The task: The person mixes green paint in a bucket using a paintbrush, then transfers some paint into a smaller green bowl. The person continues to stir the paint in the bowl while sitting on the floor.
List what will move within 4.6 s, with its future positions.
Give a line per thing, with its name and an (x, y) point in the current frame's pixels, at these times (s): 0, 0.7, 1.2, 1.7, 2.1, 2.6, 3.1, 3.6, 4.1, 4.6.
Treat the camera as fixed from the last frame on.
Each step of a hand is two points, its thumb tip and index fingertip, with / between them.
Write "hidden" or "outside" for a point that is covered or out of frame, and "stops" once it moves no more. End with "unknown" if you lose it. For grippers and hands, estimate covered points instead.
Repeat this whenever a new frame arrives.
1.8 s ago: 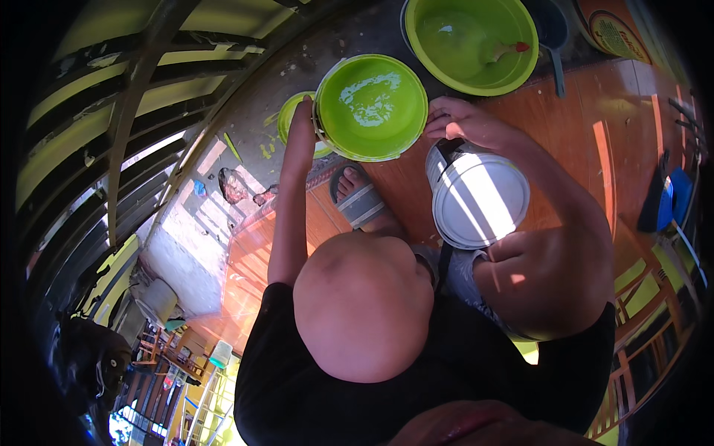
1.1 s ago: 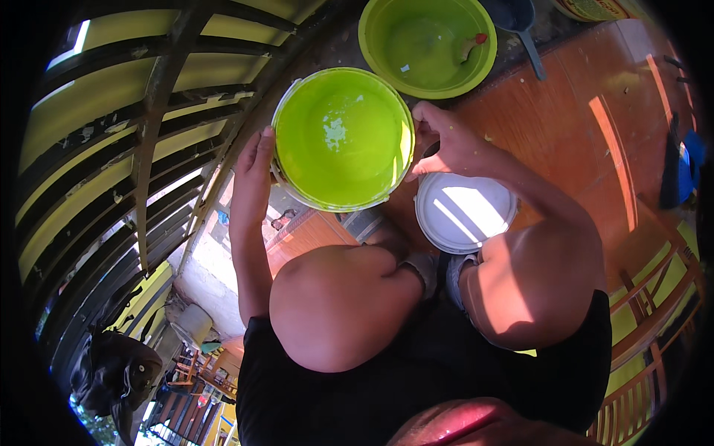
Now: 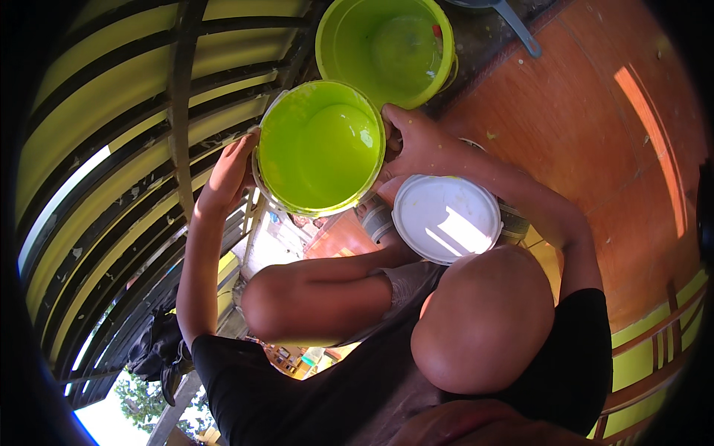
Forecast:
black-labelled can of green paint: (320, 148) (318, 133) (318, 128) (313, 122) (311, 121) (309, 119) (308, 118) (300, 119) (295, 130) (297, 138)
left hand: (253, 135)/(271, 135) (251, 94)/(268, 104) (255, 75)/(270, 84) (260, 65)/(274, 78) (262, 67)/(274, 78) (259, 67)/(271, 80) (261, 68)/(273, 79) (255, 70)/(267, 82) (251, 88)/(264, 98) (251, 98)/(264, 102)
right hand: (375, 184)/(379, 139) (365, 165)/(372, 106) (361, 148)/(370, 99) (354, 144)/(366, 99) (349, 147)/(367, 104) (348, 157)/(362, 107) (350, 160)/(357, 113) (356, 172)/(364, 146) (356, 189)/(355, 161) (357, 199)/(354, 166)

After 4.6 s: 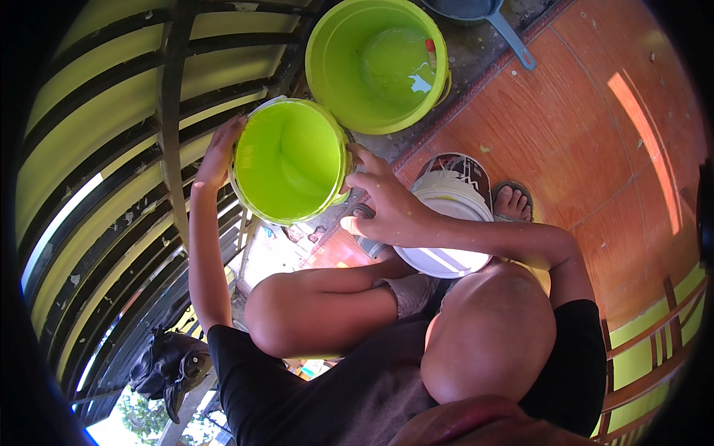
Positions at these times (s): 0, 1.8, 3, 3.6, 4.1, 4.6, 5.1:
black-labelled can of green paint: (290, 161) (320, 150) (325, 159) (326, 165) (328, 164) (325, 168) (322, 168)
paintbrush with red-tipped handle: (431, 54) (431, 54) (440, 49) (376, 11) (368, 130) (379, 122) (357, 141)
left hand: (241, 119)/(255, 122) (273, 123)/(284, 126) (280, 152)/(290, 163) (291, 168)/(294, 174) (290, 178)/(294, 181) (292, 188)/(292, 189) (291, 186)/(291, 185)
right hand: (353, 221)/(348, 188) (353, 195)/(354, 186) (453, 49)/(446, 35) (429, 9)/outside (383, 162)/(384, 144) (389, 149)/(391, 137) (367, 152)/(373, 136)

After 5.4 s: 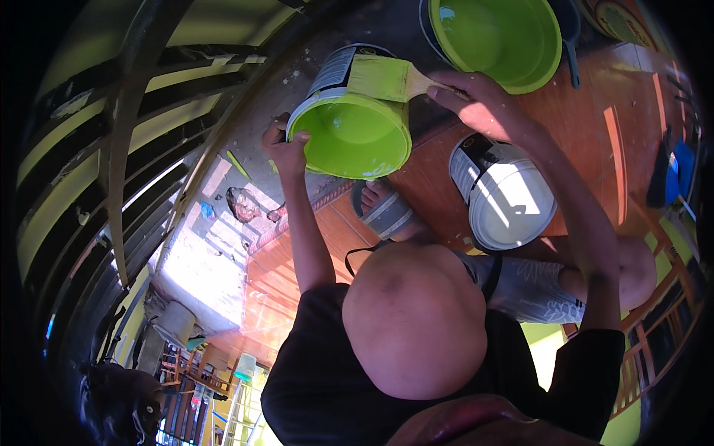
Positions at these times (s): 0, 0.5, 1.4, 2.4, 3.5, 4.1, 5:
black-labelled can of green paint: (351, 116) (340, 119) (338, 124) (354, 110) (371, 91) (361, 98) (360, 73)
paintbrush with red-tipped handle: (402, 80) (417, 75) (381, 43) (438, 70) (474, 75) (532, 21) (488, 28)
left hand: (311, 131)/(293, 133) (316, 113)/(294, 115) (321, 104)/(304, 102) (324, 80)/(312, 83) (328, 63)/(313, 73) (302, 91)/(290, 97) (257, 78)/(273, 80)
right hand: (430, 92)/(424, 83) (442, 84)/(440, 72) (419, 35)/(401, 14) (468, 67)/(457, 46) (498, 71)/(489, 49) (552, 21)/(554, 13) (486, 18)/(490, 17)

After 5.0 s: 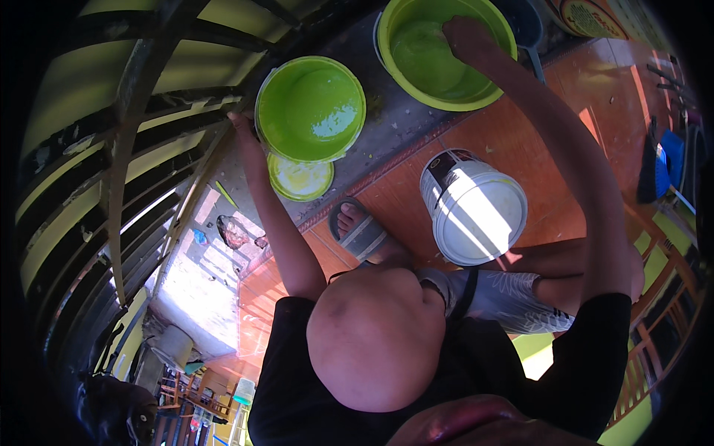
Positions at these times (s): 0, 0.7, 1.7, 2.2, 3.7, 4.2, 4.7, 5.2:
lime green plastic bucket: (446, 50) (446, 50) (446, 50) (446, 50) (446, 50) (446, 50) (472, 59) hidden
paintbrush with red-tipped handle: (448, 47) (443, 60) (428, 58) (429, 47) (428, 57) (428, 64) (456, 55) hidden
white lid with green paint smears: (301, 175) (301, 175) (276, 129) (312, 117) (308, 108) stops
left hand: (236, 114)/(252, 115) (268, 184)/(271, 181) (310, 186)/(304, 179) (334, 176)/(345, 160) (389, 170)/(394, 162) (425, 87)/(416, 82) (436, 100)/(435, 79) (654, 279)/(633, 120)
right hand: (447, 37)/(451, 35) (449, 58)/(450, 48) (432, 46)/(430, 37) (440, 42)/(437, 33) (434, 51)/(434, 45) (436, 62)/(436, 56) (451, 47)/(451, 39) (657, 67)/(639, 24)

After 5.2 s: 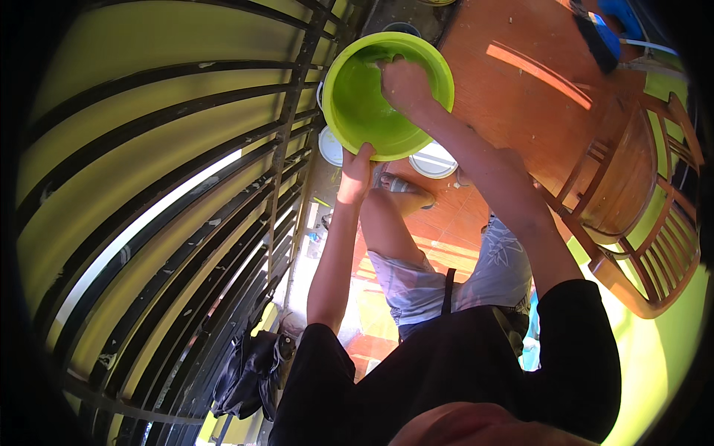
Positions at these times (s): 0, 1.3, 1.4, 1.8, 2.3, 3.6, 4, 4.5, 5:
lime green plastic bucket: (388, 96) (631, 316) (641, 313) (669, 262) (649, 204) stops
paintbrush with red-tipped handle: (385, 66) (607, 294) (626, 289) (665, 273) (640, 189) (622, 169) (619, 185) stops
left hand: (372, 145)/(365, 123) (588, 340)/(592, 310) (602, 335)/(609, 306) (643, 276)/(644, 252) (635, 199)/(632, 170) unknown
right hand: (388, 78)/(380, 66) (605, 303)/(601, 301) (625, 298)/(620, 295) (664, 288)/(658, 279) (639, 193)/(635, 189) (624, 172)/(619, 172) (620, 185)/(614, 185) (624, 183)/(614, 186) (622, 189)/(611, 188)

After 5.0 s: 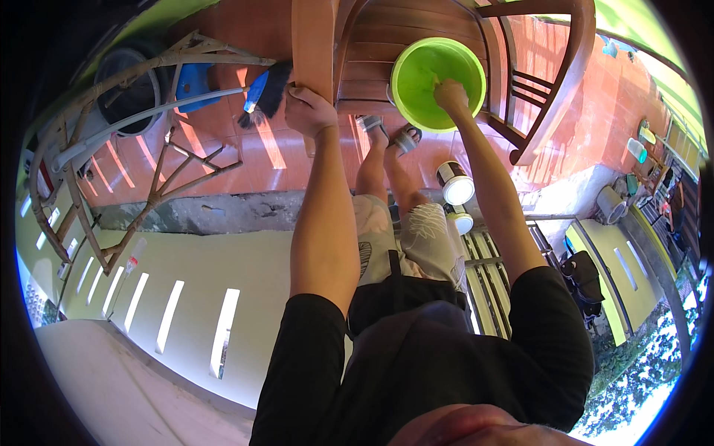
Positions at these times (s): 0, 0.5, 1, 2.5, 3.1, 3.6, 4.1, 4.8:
paintbrush with red-tipped handle: (434, 83) (432, 75) (428, 81) (438, 93) (429, 93) (436, 74) (427, 72) (445, 113)
left hand: (294, 88)/(302, 86) (294, 87)/(302, 90) (294, 86)/(302, 88) (298, 93)/(301, 90) (299, 89)/(301, 87) (299, 88)/(302, 88) (299, 88)/(301, 87) (399, 148)/(401, 139)
right hand: (437, 80)/(442, 90) (433, 81)/(431, 77) (434, 83)/(436, 85) (438, 92)/(445, 94) (430, 93)/(434, 93) (436, 75)/(438, 77) (427, 70)/(431, 77) (448, 129)/(441, 134)

